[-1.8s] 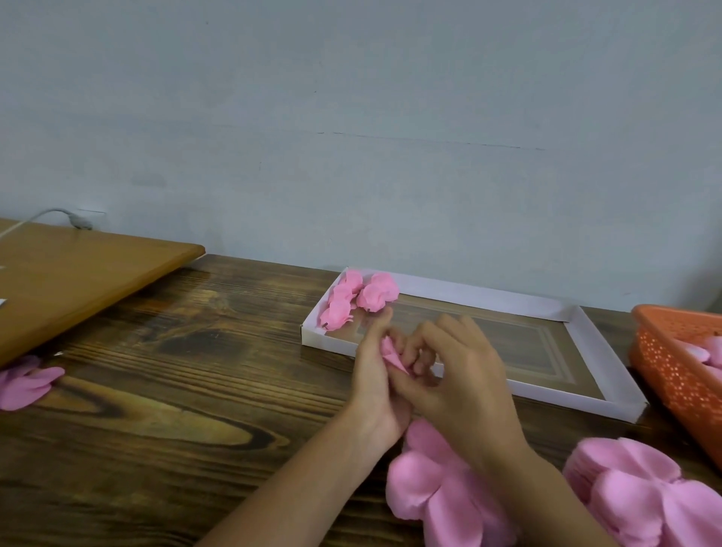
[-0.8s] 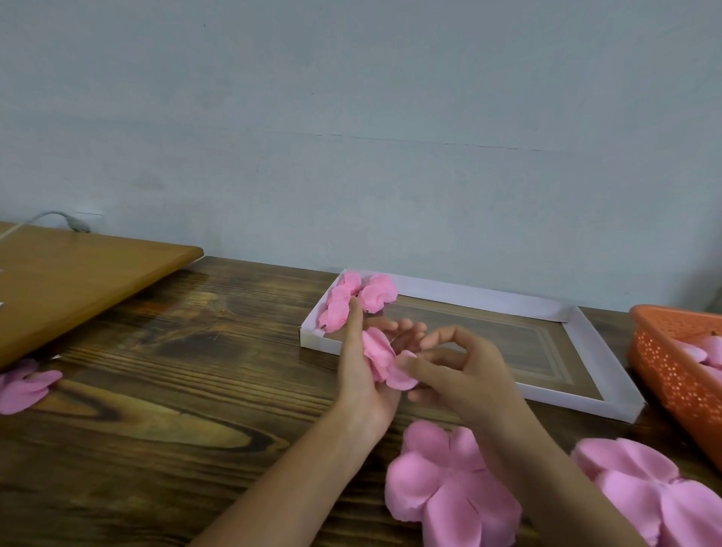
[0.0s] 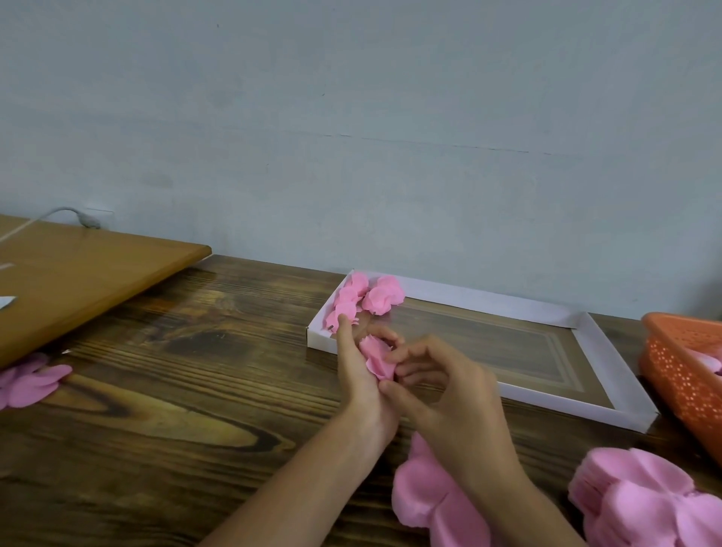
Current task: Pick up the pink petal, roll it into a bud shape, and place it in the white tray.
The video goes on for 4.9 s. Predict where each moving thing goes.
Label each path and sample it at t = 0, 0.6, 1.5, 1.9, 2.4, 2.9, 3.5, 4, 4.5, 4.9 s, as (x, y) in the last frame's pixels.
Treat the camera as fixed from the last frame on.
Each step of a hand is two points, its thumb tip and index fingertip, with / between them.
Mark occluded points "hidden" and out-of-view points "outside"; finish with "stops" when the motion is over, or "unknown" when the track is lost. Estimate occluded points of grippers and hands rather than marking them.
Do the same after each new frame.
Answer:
pink rolled flower bud: (377, 358) (373, 360) (382, 361) (401, 363) (401, 371) (398, 375) (394, 369) (396, 368) (418, 371) (422, 373)
left hand: (354, 309)/(392, 342) (341, 320)/(383, 338) (354, 313)/(386, 345) (394, 309)/(409, 347) (397, 307)/(404, 340) (359, 308)/(405, 347) (356, 307)/(407, 350) (357, 305)/(408, 345) (397, 299)/(440, 339) (437, 317)/(443, 336)
right hand: (380, 389)/(386, 363) (387, 389)/(387, 379) (395, 390)/(399, 380) (405, 384)/(431, 376) (418, 373)/(406, 362) (394, 395)/(401, 374) (390, 413)/(411, 394) (399, 385)/(400, 385) (405, 372)/(405, 347) (416, 368)/(422, 351)

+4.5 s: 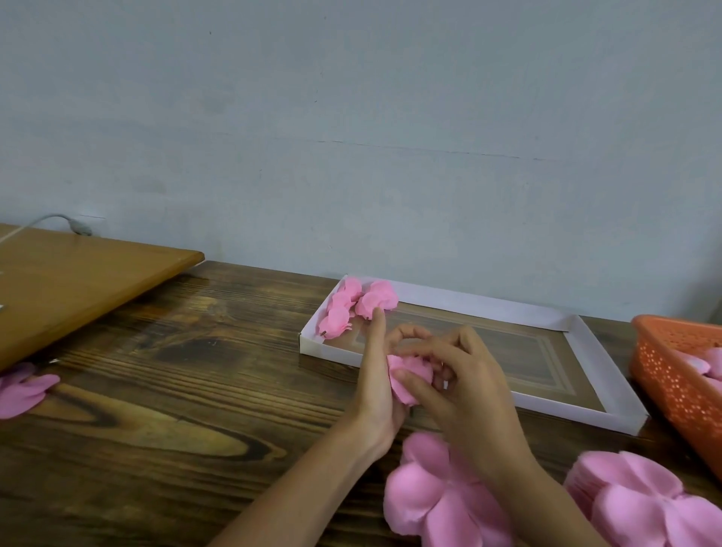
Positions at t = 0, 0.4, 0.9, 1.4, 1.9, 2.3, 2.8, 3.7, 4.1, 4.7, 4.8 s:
pink rolled flower bud: (408, 377) (412, 379) (407, 385) (406, 391) (404, 393) (405, 395) (405, 380) (421, 373) (414, 366) (414, 373) (408, 367)
left hand: (387, 305)/(431, 344) (427, 322)/(433, 341) (428, 322)/(437, 339) (434, 322)/(442, 347) (428, 321)/(442, 350) (422, 325)/(434, 353) (396, 315)/(419, 344) (449, 370)/(444, 316) (444, 378)/(427, 295) (446, 371)/(442, 304) (444, 364)/(429, 295)
right hand: (396, 378)/(395, 352) (406, 374)/(412, 356) (420, 379)/(411, 359) (417, 391)/(410, 373) (411, 408)/(408, 390) (411, 411)/(405, 403) (407, 387)/(400, 383) (410, 396)/(409, 361) (408, 388)/(407, 344) (403, 392)/(400, 359) (405, 383)/(409, 330)

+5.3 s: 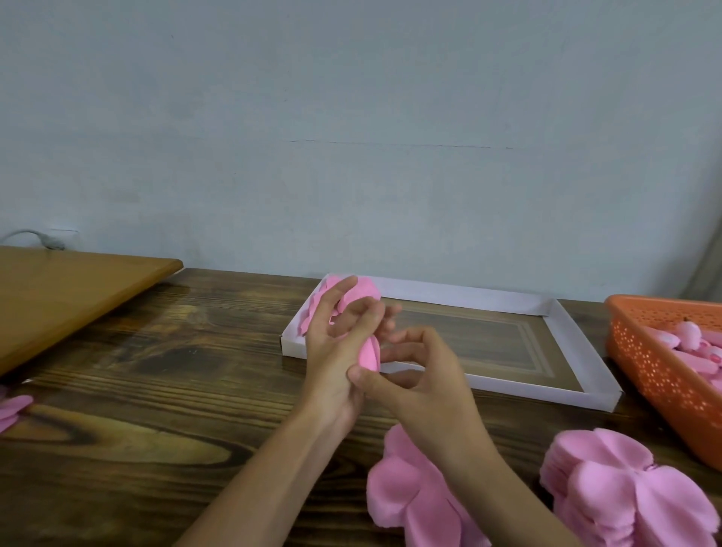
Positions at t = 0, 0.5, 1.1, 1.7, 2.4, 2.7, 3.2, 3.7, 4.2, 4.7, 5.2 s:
pink rolled flower bud: (369, 354) (367, 347) (378, 329) (409, 318) (388, 331) (370, 340) (376, 347) (343, 334) (364, 340) (357, 337) (354, 334)
left hand: (387, 303)/(366, 279) (358, 288)/(386, 292) (404, 332)/(410, 309) (395, 319)/(388, 311) (382, 312)/(413, 306) (425, 354)/(398, 354) (398, 350)/(392, 348) (388, 320)/(379, 327) (413, 326)/(392, 351) (400, 310)/(400, 348) (400, 308)/(400, 347)
right hand: (351, 372)/(380, 342) (368, 369)/(377, 350) (392, 339)/(380, 339) (418, 326)/(400, 323) (397, 336)/(378, 332) (387, 350)/(368, 348) (382, 349)/(373, 331) (389, 353)/(404, 318) (369, 349)/(367, 368) (364, 363)/(361, 363) (369, 360)/(367, 360)

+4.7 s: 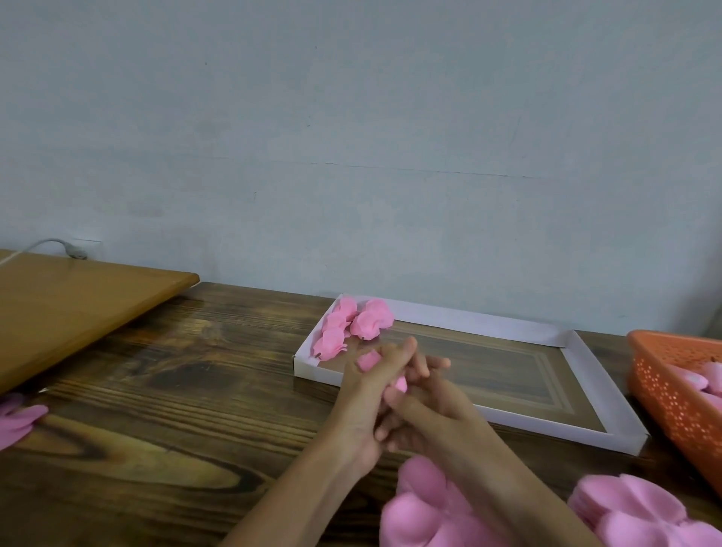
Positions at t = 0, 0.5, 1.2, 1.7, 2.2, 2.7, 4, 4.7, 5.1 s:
pink rolled flower bud: (375, 365) (371, 362) (372, 363) (374, 366) (365, 364) (356, 373) (359, 374) (361, 376) (364, 379)
pink five-lobed petal sheet: (431, 510) (431, 510) (431, 510) (431, 510) (431, 510) (431, 510) (423, 457) (454, 489) (453, 493)
left hand: (420, 340)/(418, 379) (419, 338)/(419, 378) (421, 346)/(411, 390) (422, 350)/(412, 392) (398, 328)/(377, 376) (379, 336)/(362, 375) (382, 336)/(365, 372) (386, 336)/(359, 374) (389, 337)/(366, 373)
right hand: (381, 392)/(377, 391) (385, 389)/(383, 389) (383, 387)/(378, 396) (392, 380)/(380, 400) (399, 395)/(413, 424) (430, 478)/(425, 459) (425, 398)/(444, 392) (412, 445)/(409, 434) (427, 437)/(431, 442)

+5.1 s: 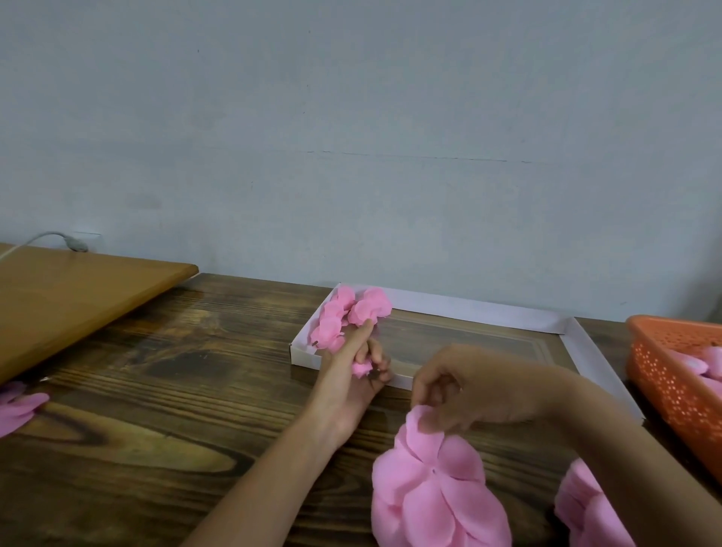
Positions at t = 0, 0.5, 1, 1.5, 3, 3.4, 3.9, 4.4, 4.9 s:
pink rolled flower bud: (358, 364) (356, 362) (342, 351) (345, 344) (346, 340) (361, 337) (383, 329) (393, 338) (385, 333)
pink five-lobed petal sheet: (434, 471) (413, 431) (407, 364) (397, 373) (388, 368) (393, 363) (411, 356) (425, 349) (416, 358)
left hand: (382, 323)/(360, 359) (381, 323)/(367, 357) (358, 310)/(367, 317) (377, 314)/(382, 324) (370, 309)/(372, 304) (397, 325)/(393, 316) (396, 330)/(390, 316) (401, 348)/(398, 321) (402, 339)/(397, 314)
right hand: (420, 421)/(423, 426) (412, 376)/(413, 384) (420, 332)/(416, 338) (405, 339)/(406, 346) (371, 373)/(368, 359) (372, 361)/(365, 333) (391, 347)/(393, 329) (433, 318)/(440, 324) (404, 326)/(406, 327)

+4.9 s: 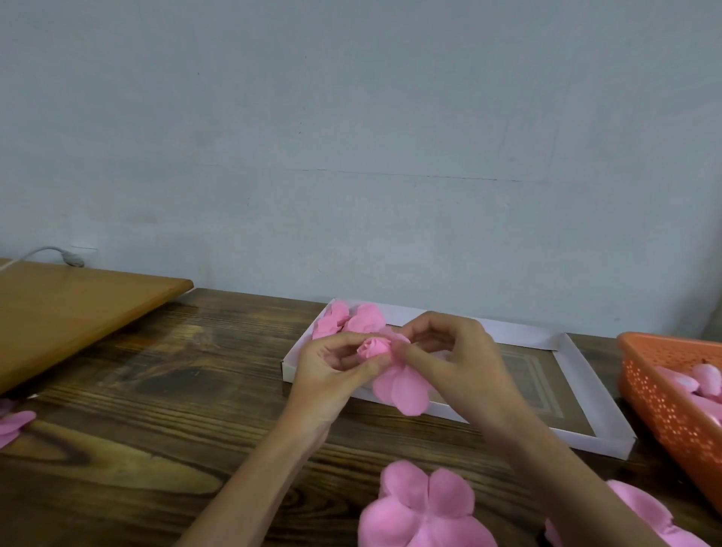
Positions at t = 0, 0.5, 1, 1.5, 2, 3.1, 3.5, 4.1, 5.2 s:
pink rolled flower bud: (375, 351) (374, 344) (371, 345) (370, 346) (368, 342) (359, 338) (370, 341) (362, 335) (365, 343)
pink five-lobed petal sheet: (400, 378) (395, 380) (397, 363) (394, 372) (382, 371) (369, 365) (379, 371) (372, 359) (376, 349)
left hand: (391, 357)/(386, 332) (389, 348)/(375, 315) (386, 356)/(374, 325) (388, 353)/(379, 329) (380, 350)/(371, 325) (375, 342)/(367, 322) (385, 346)/(374, 322) (375, 343)/(359, 320) (385, 348)/(368, 332)
right hand: (394, 344)/(395, 345) (371, 370)/(384, 340) (417, 346)/(424, 341) (395, 338)/(389, 341) (373, 363)/(388, 328) (378, 360)/(385, 330) (373, 358)/(390, 333) (396, 329)/(398, 323) (388, 340)/(383, 342)

